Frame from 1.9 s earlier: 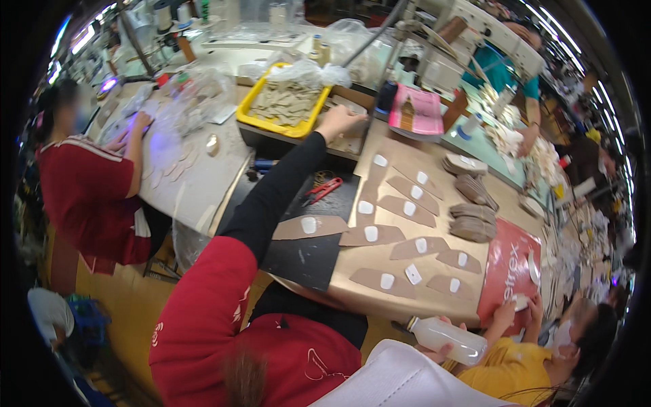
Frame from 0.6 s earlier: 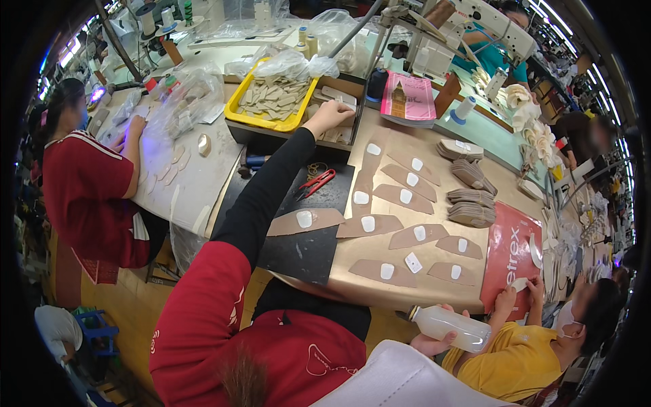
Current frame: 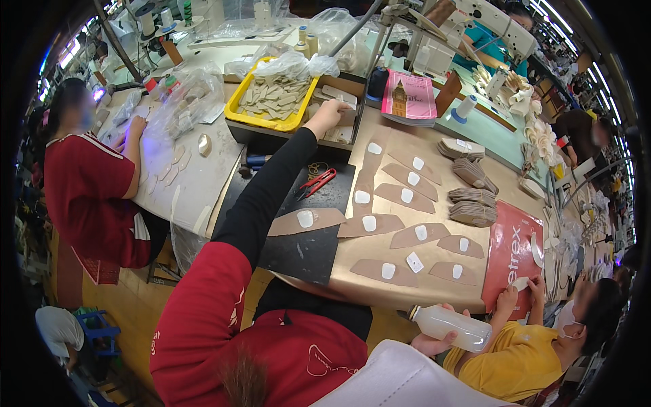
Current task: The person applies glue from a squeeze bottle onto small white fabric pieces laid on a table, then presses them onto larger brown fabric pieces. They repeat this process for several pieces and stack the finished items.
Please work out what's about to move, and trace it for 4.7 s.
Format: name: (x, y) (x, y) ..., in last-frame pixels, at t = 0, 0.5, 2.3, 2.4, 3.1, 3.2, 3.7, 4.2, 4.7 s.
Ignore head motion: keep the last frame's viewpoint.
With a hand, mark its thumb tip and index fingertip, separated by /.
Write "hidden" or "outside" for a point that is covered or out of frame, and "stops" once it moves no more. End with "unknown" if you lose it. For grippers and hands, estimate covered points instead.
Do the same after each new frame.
translucent glue bottle: (454, 329) (453, 329) (448, 330) (449, 331) (451, 329) (451, 328) (451, 330) (451, 331) (433, 273)
translucent plastic card: hidden hidden hidden hidden hidden hidden hidden (355, 89) (361, 231)
left hand: (351, 111)/(350, 108) (351, 111)/(350, 108) (335, 115)/(338, 105) (335, 115)/(337, 101) (337, 109)/(340, 106) (338, 111)/(340, 109) (342, 104)/(342, 100) (346, 90)/(352, 83) (325, 243)/(345, 242)
right hand: (454, 332)/(464, 312) (454, 332)/(464, 312) (446, 337)/(458, 315) (446, 336)/(458, 315) (449, 334)/(460, 312) (448, 334)/(460, 312) (448, 334)/(460, 312) (450, 337)/(462, 314) (415, 277)/(447, 243)

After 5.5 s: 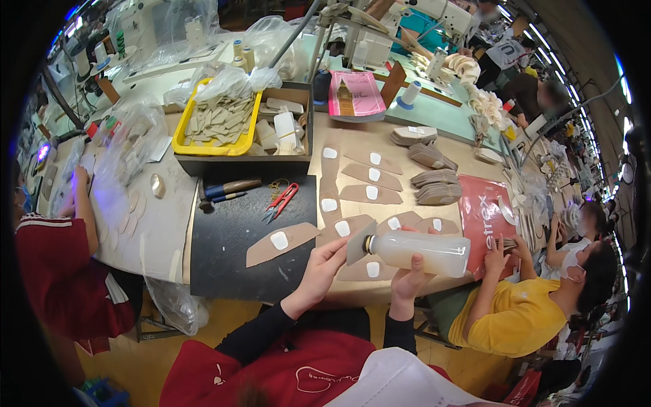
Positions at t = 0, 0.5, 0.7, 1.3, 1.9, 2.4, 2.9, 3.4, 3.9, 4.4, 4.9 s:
translucent glue bottle: (419, 252) (430, 251) (441, 226) (386, 119) stops
translucent plastic card: (359, 243) (372, 235) (404, 219) (364, 140) stops
brown fabric piece with white patch: (371, 270) (371, 270) (371, 270) (371, 270) (371, 270) (371, 270) (371, 270) (373, 269) (371, 280) (436, 269) (445, 266)
left hand: (347, 246)/(352, 227) (347, 227)/(372, 225) (345, 209)/(373, 210) (364, 231)/(377, 230) (372, 244)/(383, 241) (364, 239)/(376, 238) (356, 237)/(368, 236) (348, 281)/(349, 254) (340, 282)/(347, 270) (359, 292)/(364, 281) (333, 269)/(337, 264)
right hand: (413, 256)/(428, 230) (435, 250)/(435, 232) (455, 225)/(439, 210) (377, 120)/(390, 117) (371, 123)/(386, 118) (377, 129)/(408, 113) (421, 256)/(431, 244) (396, 284)/(404, 269) (392, 286)/(391, 279) (452, 274)/(452, 266) (440, 257)/(446, 248)

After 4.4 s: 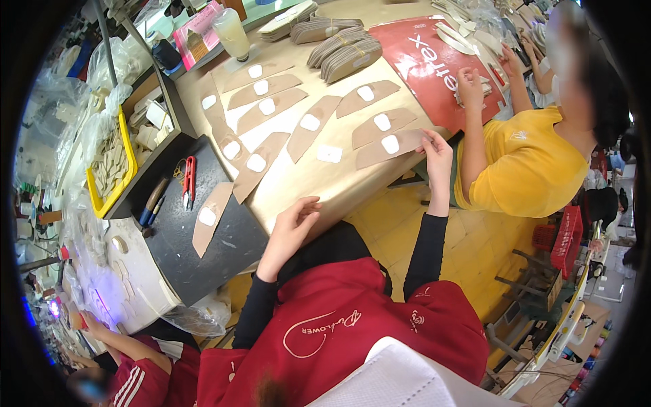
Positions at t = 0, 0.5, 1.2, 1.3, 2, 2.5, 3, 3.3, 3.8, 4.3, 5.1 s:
brown fabric piece with white patch: (310, 123) (310, 123) (316, 122) (340, 112) (362, 94) stops
brown fabric piece with white patch: (256, 164) (256, 164) (256, 164) (256, 164) (256, 164) (258, 163) (371, 128) (391, 118) (377, 106) stops
brown fabric piece with white patch: (267, 108) (267, 108) (267, 108) (267, 108) (267, 108) (267, 108) (267, 108) (267, 108) (267, 108) (267, 108) (322, 109)
left hand: (315, 214)/(317, 199) (275, 208)/(278, 199) stops
right hand: (421, 138)/(418, 129) (391, 128)/(393, 114) (339, 108)/(333, 98) (363, 99)/(357, 93) (372, 100)/(377, 85) (280, 143)/(282, 136) (402, 119)/(402, 111) (419, 112)/(424, 104) (287, 155)/(288, 139) (263, 171)/(264, 157) (355, 99)/(354, 91)

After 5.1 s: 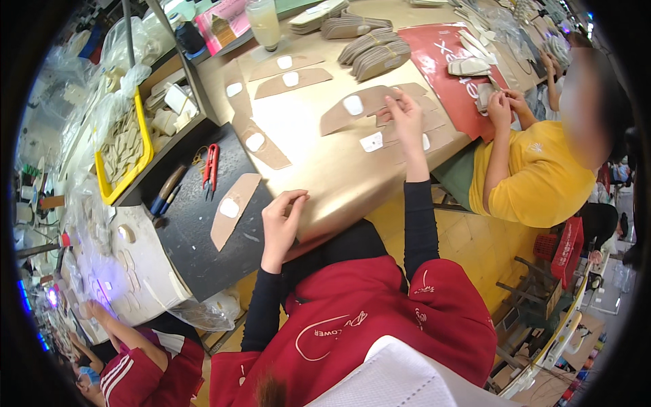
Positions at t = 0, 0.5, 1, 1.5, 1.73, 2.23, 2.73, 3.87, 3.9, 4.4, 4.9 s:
brown fabric piece with white patch: (354, 106) (395, 85) stops
brown fabric piece with white patch: (291, 79) (291, 79) (291, 79) (288, 78) (334, 100) (417, 108) (418, 137) stops
brown fabric piece with white patch: (285, 63) (285, 63) (285, 63) (285, 63) (285, 63) (285, 63) (285, 63) (285, 63) (283, 61) (392, 97) (406, 98)
right hand: (384, 98)/(382, 91) (421, 77)/(419, 74) (372, 79)/(372, 73) (310, 84)/(312, 75) (361, 100)/(357, 94) (439, 106)/(436, 104) (442, 133)/(439, 134) (299, 65)/(302, 50) (299, 66)/(300, 51) (415, 93)/(407, 82) (330, 84)/(328, 76)

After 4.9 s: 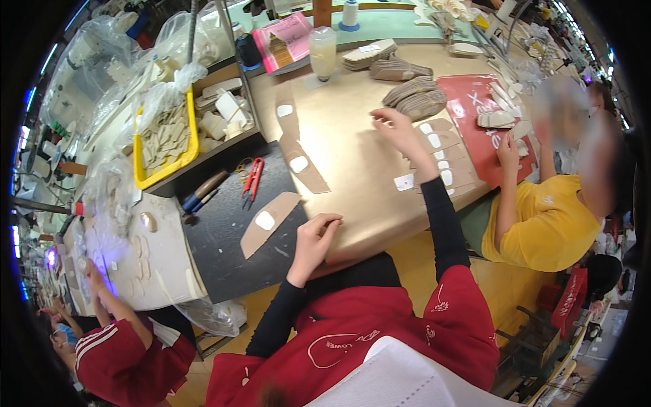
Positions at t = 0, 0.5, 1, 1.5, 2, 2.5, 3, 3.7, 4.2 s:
brown fabric piece with white patch: (285, 111) (277, 112) (402, 115) (433, 138) (434, 138) (434, 138) hidden hidden hidden
brown fabric piece with white patch: (300, 164) (300, 164) (300, 164) (300, 164) (300, 164) (351, 143) (433, 126) stops
brown fabric piece with white patch: (267, 222) (267, 222) (267, 222) (267, 222) (267, 222) (267, 222) (267, 222) (267, 222) (392, 147)
right hand: (372, 122)/(370, 114) (286, 132)/(296, 125) (382, 137)/(382, 132) (427, 150)/(421, 145) (331, 187)/(334, 166) (340, 153)/(336, 154) (429, 129)/(419, 121) (290, 201)/(296, 185) (422, 143)/(419, 139)

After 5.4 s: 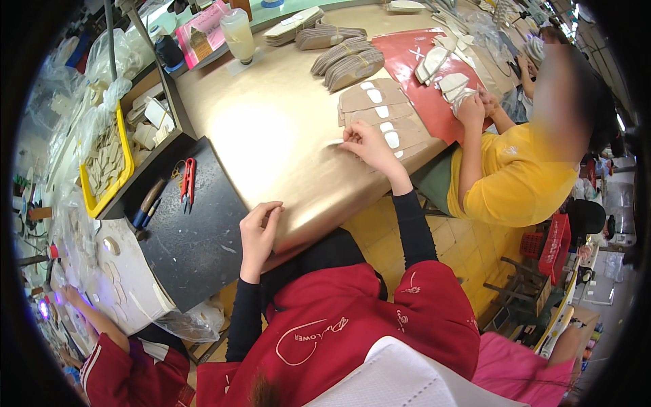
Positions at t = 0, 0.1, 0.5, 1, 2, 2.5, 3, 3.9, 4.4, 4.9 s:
small white paper label: (337, 143) (344, 134) (386, 117) (387, 111) stops
left hand: (276, 209)/(278, 205) (275, 209)/(278, 205) (276, 210)/(278, 205) (276, 209)/(279, 205) (143, 378)/(214, 391) unknown
right hand: (342, 149)/(345, 140) (350, 136)/(353, 132) (397, 120)/(395, 118) (399, 110)/(399, 107) (296, 167)/(295, 164) (299, 165)/(297, 164) (299, 165)/(297, 163) (291, 172)/(290, 172) stops

